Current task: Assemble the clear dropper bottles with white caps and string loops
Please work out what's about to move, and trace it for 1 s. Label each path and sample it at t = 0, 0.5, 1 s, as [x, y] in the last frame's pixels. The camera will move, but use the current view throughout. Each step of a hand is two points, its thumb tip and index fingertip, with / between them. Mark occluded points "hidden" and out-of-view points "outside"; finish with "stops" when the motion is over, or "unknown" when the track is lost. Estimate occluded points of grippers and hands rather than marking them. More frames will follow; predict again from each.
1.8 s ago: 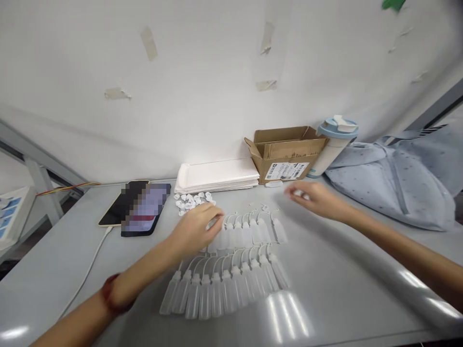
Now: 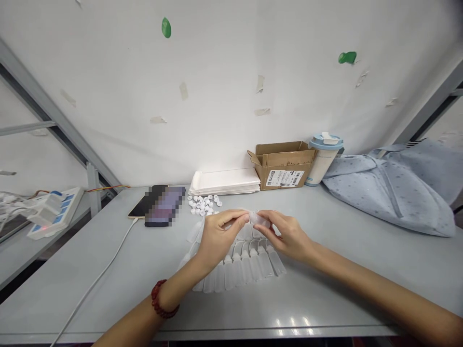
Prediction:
left hand: [248, 218]/[251, 217] [253, 220]/[252, 218] [256, 225]/[254, 221]

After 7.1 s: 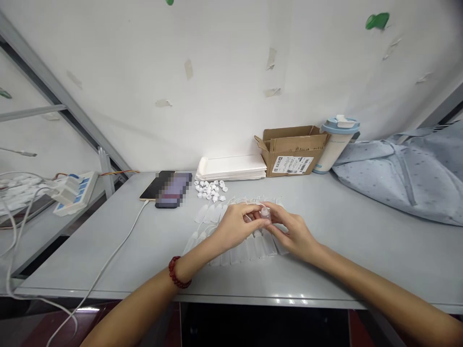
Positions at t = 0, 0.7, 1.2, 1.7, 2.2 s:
white cap with loop: hidden [220, 195] [251, 205] [259, 211] [259, 213]
left hand: [271, 221]/[267, 223] [223, 197]/[225, 196] [254, 207]/[253, 206] [261, 213]/[261, 217] [262, 218]/[265, 216]

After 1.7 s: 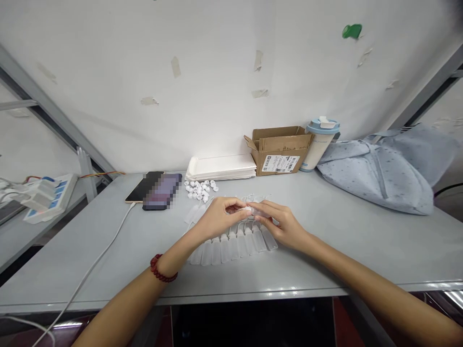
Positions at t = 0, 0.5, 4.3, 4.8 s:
clear dropper bottle: [257, 211] [258, 211] [241, 187] [245, 190]
left hand: [251, 211]/[251, 215] [251, 216]/[255, 214] [234, 184]/[234, 191] [236, 188]/[236, 193]

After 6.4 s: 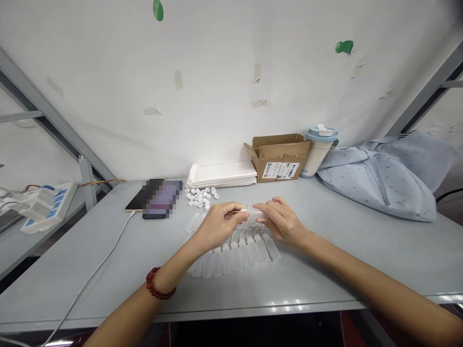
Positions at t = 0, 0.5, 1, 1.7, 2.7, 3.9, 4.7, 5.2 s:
clear dropper bottle: [254, 211] [257, 215] [258, 211] [264, 220] [261, 219] [262, 206] [275, 190] [273, 186]
white cap with loop: [244, 210] [246, 214] [246, 211] [255, 220] [250, 219] [253, 206] [266, 190] [266, 187]
left hand: [249, 212]/[249, 218] [250, 217]/[252, 220] [250, 211]/[251, 215] [257, 217]/[249, 238] [252, 213]/[245, 233] [231, 211]/[229, 218] [208, 205]/[209, 208] [209, 205]/[211, 207]
right hand: [260, 218]/[253, 210] [257, 207]/[263, 225] [257, 213]/[253, 209] [261, 224]/[253, 217] [255, 217]/[253, 226] [261, 204]/[257, 212] [275, 192]/[269, 188] [275, 193]/[268, 193]

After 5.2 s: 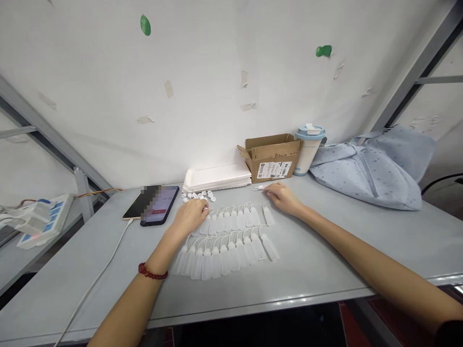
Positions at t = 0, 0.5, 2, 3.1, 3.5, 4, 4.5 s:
clear dropper bottle: hidden [273, 194] [247, 212] [252, 217] [251, 218] [252, 219] [252, 213]
white cap with loop: hidden [206, 203] [238, 210] [244, 215] [242, 216] [243, 219] [240, 213]
left hand: [206, 209]/[208, 210] [207, 205]/[208, 204] [242, 211]/[242, 211] [246, 217]/[247, 219] [247, 219]/[247, 223] [246, 216]/[245, 226] [244, 213]/[241, 223]
right hand: [270, 192]/[263, 192] [270, 193]/[269, 197] [249, 216]/[244, 221] [251, 209]/[248, 210] [252, 207]/[249, 214] [252, 207]/[249, 213] [251, 214]/[246, 212]

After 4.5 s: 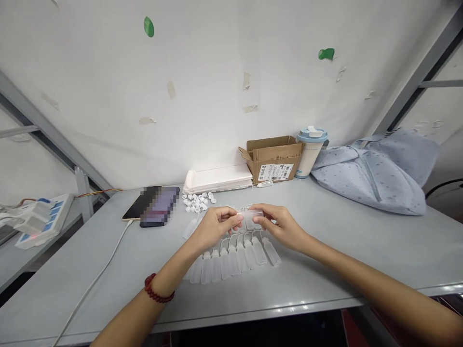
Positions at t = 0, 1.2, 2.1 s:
left hand: [245, 216]/[242, 226] [245, 222]/[242, 232] [246, 220]/[240, 237]
right hand: [252, 217]/[247, 214] [254, 215]/[252, 223] [254, 215]/[253, 225]

